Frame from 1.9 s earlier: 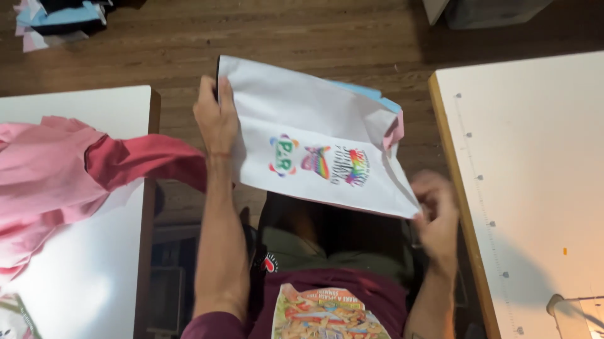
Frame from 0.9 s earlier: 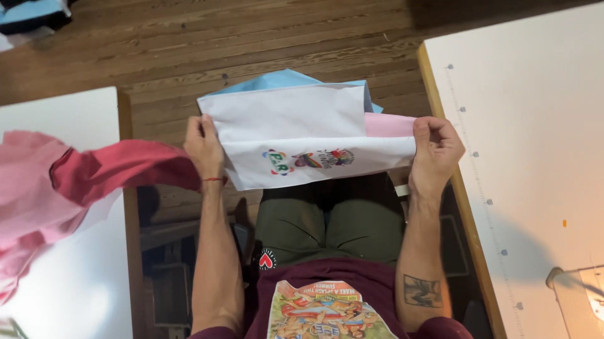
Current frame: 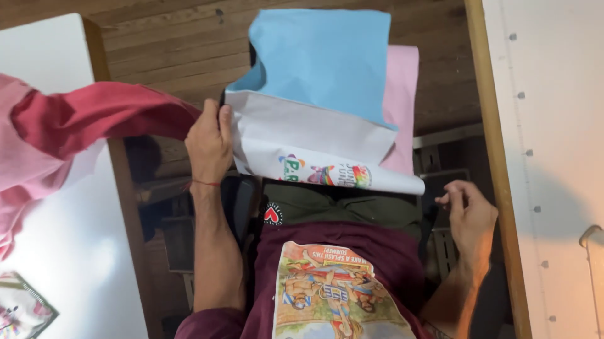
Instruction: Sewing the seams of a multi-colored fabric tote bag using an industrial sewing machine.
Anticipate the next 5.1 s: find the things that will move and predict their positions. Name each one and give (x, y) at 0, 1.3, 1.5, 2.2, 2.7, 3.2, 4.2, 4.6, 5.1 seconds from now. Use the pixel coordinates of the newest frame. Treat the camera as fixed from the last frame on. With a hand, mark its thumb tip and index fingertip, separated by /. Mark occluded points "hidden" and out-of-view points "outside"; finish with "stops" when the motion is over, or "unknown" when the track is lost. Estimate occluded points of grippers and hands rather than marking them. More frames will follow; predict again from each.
pink, blue and white fabric tote bag: (321, 105) (333, 100) (332, 91) (321, 107) (321, 108) (327, 112) (325, 105) (326, 108) (321, 105)
left hand: (225, 107)/(221, 115) (235, 114)/(226, 126) (232, 114)/(223, 126) (381, 215)/(391, 204) (386, 217)/(388, 209) (386, 217)/(389, 215) stops
right hand: (449, 191)/(445, 187) (489, 184)/(479, 177) (476, 138)/(453, 132) (408, 192)/(406, 200) (459, 177)/(450, 183) (408, 191)/(414, 200) (331, 145)/(331, 140) (327, 159)/(323, 153) (334, 140)/(332, 143)

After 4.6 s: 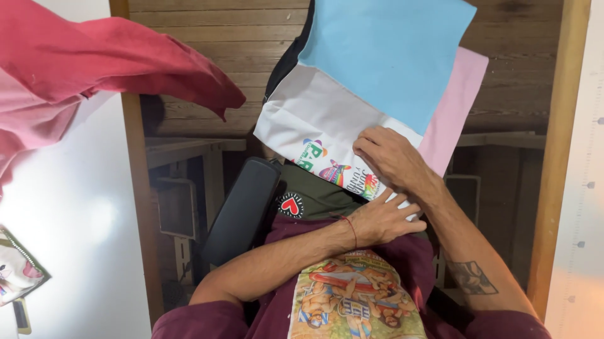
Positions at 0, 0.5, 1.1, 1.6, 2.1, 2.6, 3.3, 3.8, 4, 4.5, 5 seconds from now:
pink, blue and white fabric tote bag: (368, 99) (363, 94) (365, 92) (359, 89) (367, 91) (363, 96) (358, 89) (358, 92) (362, 96) stops
left hand: (406, 228)/(419, 221) (405, 228)/(416, 223) (402, 227)/(419, 223) (402, 226)/(419, 221) (401, 229)/(418, 223) (407, 228)/(416, 221) (402, 225)/(418, 222) (405, 224)/(413, 220) (405, 226)/(416, 221) (408, 226)/(414, 223) (402, 184)/(413, 165)
right hand: (360, 157)/(358, 149) (371, 136)/(368, 140) (357, 166)/(338, 149) (363, 141)/(361, 137) (352, 118)/(349, 124) (445, 127)/(453, 112) (351, 135)/(344, 134) (486, 107)/(493, 106) (410, 136)/(429, 115) (494, 151)/(514, 140) (430, 148)/(437, 148)

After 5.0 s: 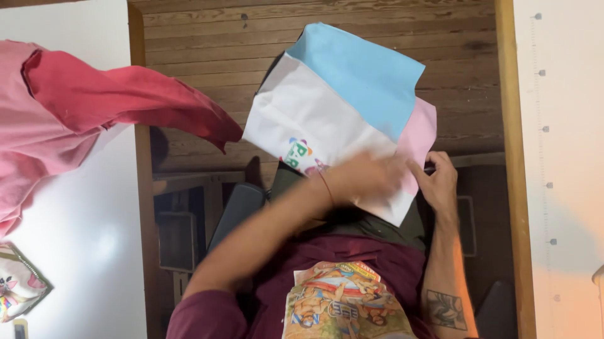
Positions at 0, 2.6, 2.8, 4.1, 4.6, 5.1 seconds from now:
pink, blue and white fabric tote bag: (344, 121) (410, 137) (408, 122) (383, 121) (409, 84) (410, 128)
left hand: (385, 192)/(394, 174) outside unknown
right hand: (410, 161)/(417, 161) (402, 181)/(391, 122) (329, 195)/(312, 178) unknown

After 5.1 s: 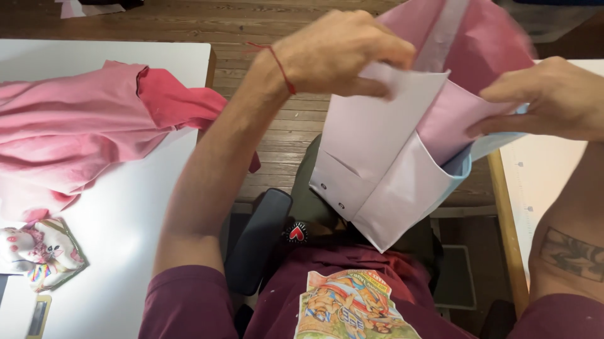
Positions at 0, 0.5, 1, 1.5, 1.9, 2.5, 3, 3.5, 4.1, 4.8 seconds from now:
pink, blue and white fabric tote bag: (420, 122) (443, 123) (464, 107) (463, 113) (434, 91) (450, 130) (471, 148) (453, 155) (467, 149) (471, 160)
left hand: (383, 94)/(394, 69) (399, 124)/(430, 63) (463, 242)/(507, 251) (470, 310)/(514, 296) (375, 126)/(379, 79) (480, 46)/(497, 35) (526, 98)/(580, 70) (462, 190)/(524, 170) (420, 206)/(449, 188) (417, 210)/(452, 188)
right hand: (483, 133)/(471, 100) (537, 107)/(536, 93) unknown

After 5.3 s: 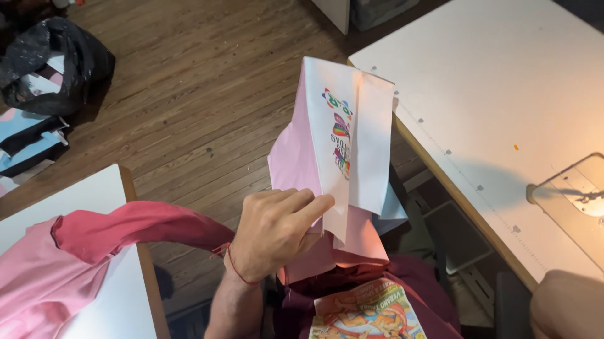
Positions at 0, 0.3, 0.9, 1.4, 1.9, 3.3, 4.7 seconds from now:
pink, blue and white fabric tote bag: (335, 168) (332, 167) (335, 159) (331, 158) (324, 154) (325, 160) (307, 150)
left hand: (318, 228)/(325, 202) (319, 231)/(325, 204) (321, 230)/(326, 201) (318, 232)/(326, 198) (320, 232)/(326, 200) (315, 228)/(324, 200) (313, 195)/(328, 177)
right hand: (417, 148)/(426, 116) (416, 153)/(426, 123) (443, 172)/(455, 145) (451, 165)/(463, 138) (449, 169)/(463, 143) (438, 215)/(470, 169) (348, 182)/(348, 175)

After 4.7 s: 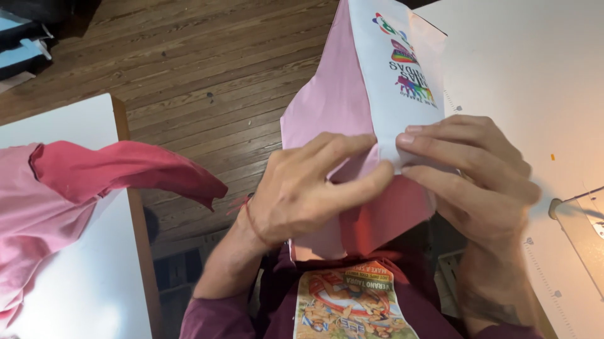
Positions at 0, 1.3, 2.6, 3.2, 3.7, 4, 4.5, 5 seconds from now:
pink, blue and white fabric tote bag: (363, 122) (349, 135) (371, 169) (368, 168) (374, 170) (376, 173) (435, 89) (469, 52)
left hand: (358, 177)/(385, 161) (375, 109)/(375, 88) outside (513, 45)/(485, 11) (537, 36)/outside (537, 35)/(515, 11) (569, 72)/outside outside
right hand: (404, 170)/(410, 163) (391, 134)/(417, 72) (553, 9)/outside (503, 52)/(497, 35) (511, 44)/(505, 39) (518, 57)/(517, 55) outside (583, 188)/(579, 185)

